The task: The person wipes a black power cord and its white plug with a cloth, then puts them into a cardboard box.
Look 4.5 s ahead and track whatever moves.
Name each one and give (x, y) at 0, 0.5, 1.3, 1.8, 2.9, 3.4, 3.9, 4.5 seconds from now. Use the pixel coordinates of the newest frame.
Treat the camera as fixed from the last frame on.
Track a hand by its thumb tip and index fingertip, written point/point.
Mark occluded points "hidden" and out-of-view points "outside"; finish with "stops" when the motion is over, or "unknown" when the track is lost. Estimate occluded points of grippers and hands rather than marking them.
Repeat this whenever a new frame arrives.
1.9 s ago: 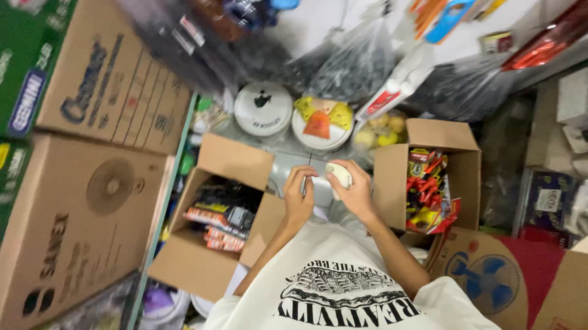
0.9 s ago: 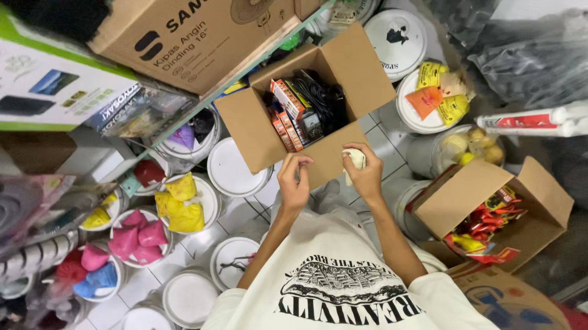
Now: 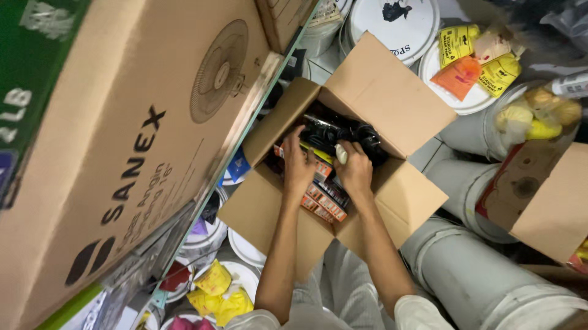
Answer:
white cloth: (341, 154) (346, 165) outside outside outside outside outside outside
coiled black power cord: (329, 139) (327, 147) outside outside outside outside outside outside
left hand: (310, 150)/(301, 126) (311, 147)/(309, 132) outside outside outside outside outside outside
right hand: (336, 159)/(338, 141) (334, 167)/(341, 154) outside outside outside outside outside outside

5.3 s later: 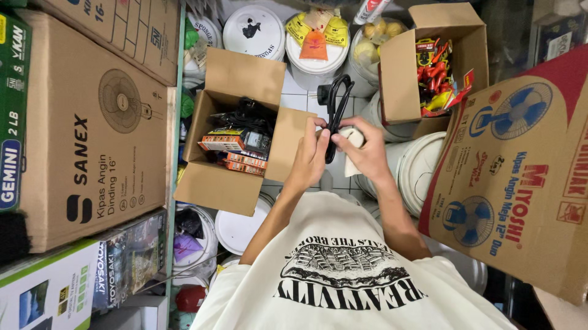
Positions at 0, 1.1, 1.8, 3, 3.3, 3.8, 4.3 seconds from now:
white cloth: (351, 143) (351, 156) (354, 140) (363, 135) (332, 127) (330, 131) (328, 147)
coiled black power cord: (334, 115) (338, 113) (338, 115) (311, 108) (303, 109) (295, 112) (297, 106)
left hand: (325, 131)/(325, 127) (328, 136)/(323, 118) (334, 138)/(330, 119) (317, 120)/(325, 113) (323, 124)/(324, 111) (311, 120)/(317, 116) (311, 117)/(321, 114)
right hand: (338, 135)/(341, 128) (343, 131)/(339, 135) (344, 131)/(346, 130) (366, 129)/(372, 111) (332, 134)/(337, 115) (330, 127)/(334, 116) (325, 141)/(322, 125)

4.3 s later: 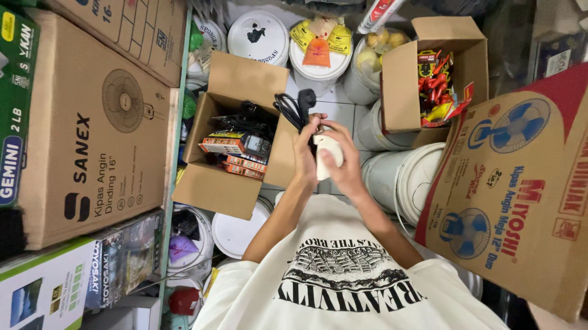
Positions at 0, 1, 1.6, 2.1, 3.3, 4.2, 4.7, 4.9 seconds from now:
white cloth: (327, 154) (440, 68) (453, 21) outside outside outside outside outside
coiled black power cord: (299, 112) (334, 72) outside outside outside outside outside outside
left hand: (312, 123)/(322, 121) (336, 59)/(338, 56) outside outside outside outside outside unknown
right hand: (324, 148)/(322, 133) (446, 59)/(442, 51) (449, 12)/(450, 4) outside outside outside outside outside

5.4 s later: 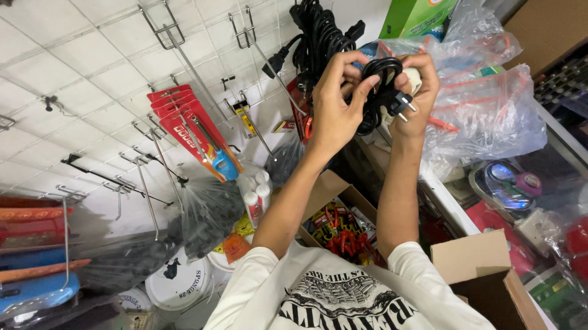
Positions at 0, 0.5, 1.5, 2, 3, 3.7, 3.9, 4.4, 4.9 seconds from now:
white cloth: (410, 84) (378, 84) (320, 189) (245, 270) outside outside outside outside outside
coiled black power cord: (380, 92) (352, 81) (328, 82) hidden hidden hidden hidden hidden hidden
left hand: (374, 79)/(365, 63) (342, 73)/(335, 57) (298, 189)/(296, 182) (220, 296)/(218, 291) outside outside outside outside outside
right hand: (403, 79)/(404, 71) (364, 72)/(368, 66) (309, 184)/(311, 179) (236, 274)/(234, 268) outside outside outside outside outside

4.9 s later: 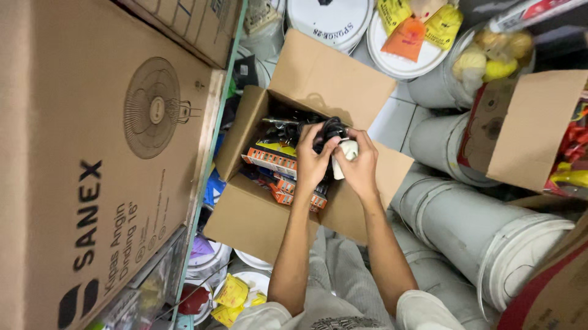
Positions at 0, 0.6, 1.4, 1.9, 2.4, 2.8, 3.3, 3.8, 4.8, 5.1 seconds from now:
white cloth: (345, 155) (438, 255) outside outside outside outside outside outside outside outside
coiled black power cord: (330, 136) (395, 240) outside outside outside outside outside outside outside outside
left hand: (337, 139)/(328, 123) (395, 220)/(398, 203) (512, 327)/(515, 296) (503, 328)/(520, 311) outside/(549, 316) outside/(509, 303) outside/(532, 303) outside outside outside
right hand: (337, 147)/(346, 132) (459, 234)/(459, 217) outside outside outside outside outside outside outside outside

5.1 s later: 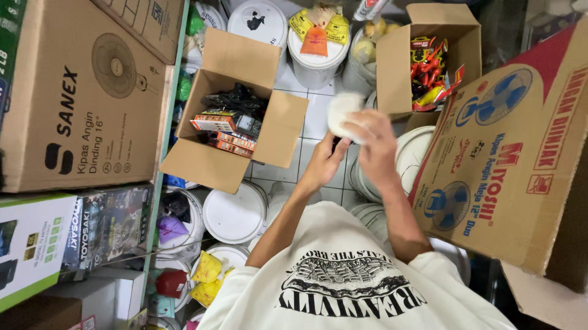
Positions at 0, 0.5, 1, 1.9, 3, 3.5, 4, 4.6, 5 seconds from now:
white cloth: (346, 116) (382, 109) (359, 96) (391, 26) outside outside outside outside outside
coiled black power cord: (335, 142) (347, 129) (336, 84) (349, 12) outside outside outside outside outside
left hand: (348, 139)/(348, 133) (360, 126)/(363, 115) (319, 59)/(345, 60) outside/(355, 7) (407, 16)/(418, 16) outside outside outside outside
right hand: (372, 132)/(361, 115) (389, 112)/(391, 98) (375, 111)/(356, 91) (401, 32)/(402, 19) outside outside outside outside outside

